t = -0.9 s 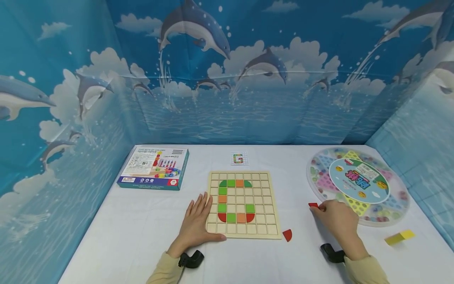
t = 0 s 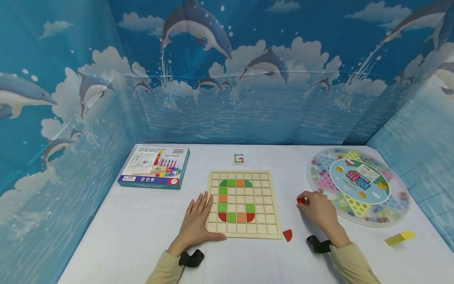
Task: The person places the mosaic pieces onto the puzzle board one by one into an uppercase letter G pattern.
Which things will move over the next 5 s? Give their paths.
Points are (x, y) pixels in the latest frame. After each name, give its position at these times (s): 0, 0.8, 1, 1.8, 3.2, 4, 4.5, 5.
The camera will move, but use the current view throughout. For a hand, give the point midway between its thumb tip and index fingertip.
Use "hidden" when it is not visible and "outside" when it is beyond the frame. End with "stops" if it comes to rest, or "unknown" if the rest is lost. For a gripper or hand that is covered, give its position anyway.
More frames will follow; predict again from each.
red quarter-circle mosaic piece: (301, 201) (298, 202) (291, 200) (249, 199) stops
red quarter-circle mosaic piece: (287, 235) (287, 235) (287, 235) (287, 235) (287, 235) (287, 235) (292, 230) (289, 220)
right hand: (305, 204) (303, 203) (297, 200) (256, 198) (274, 206) (297, 233) (299, 232) (293, 222)

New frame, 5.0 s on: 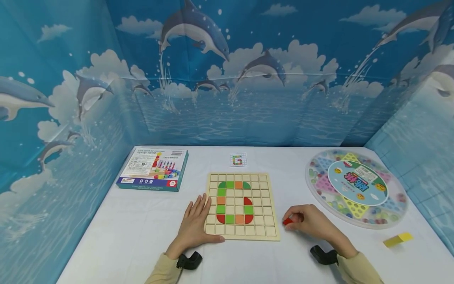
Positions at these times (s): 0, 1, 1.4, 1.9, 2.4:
red quarter-circle mosaic piece: (287, 222) (247, 200) (242, 197) (240, 196) (240, 201)
right hand: (291, 224) (251, 202) (246, 199) stops

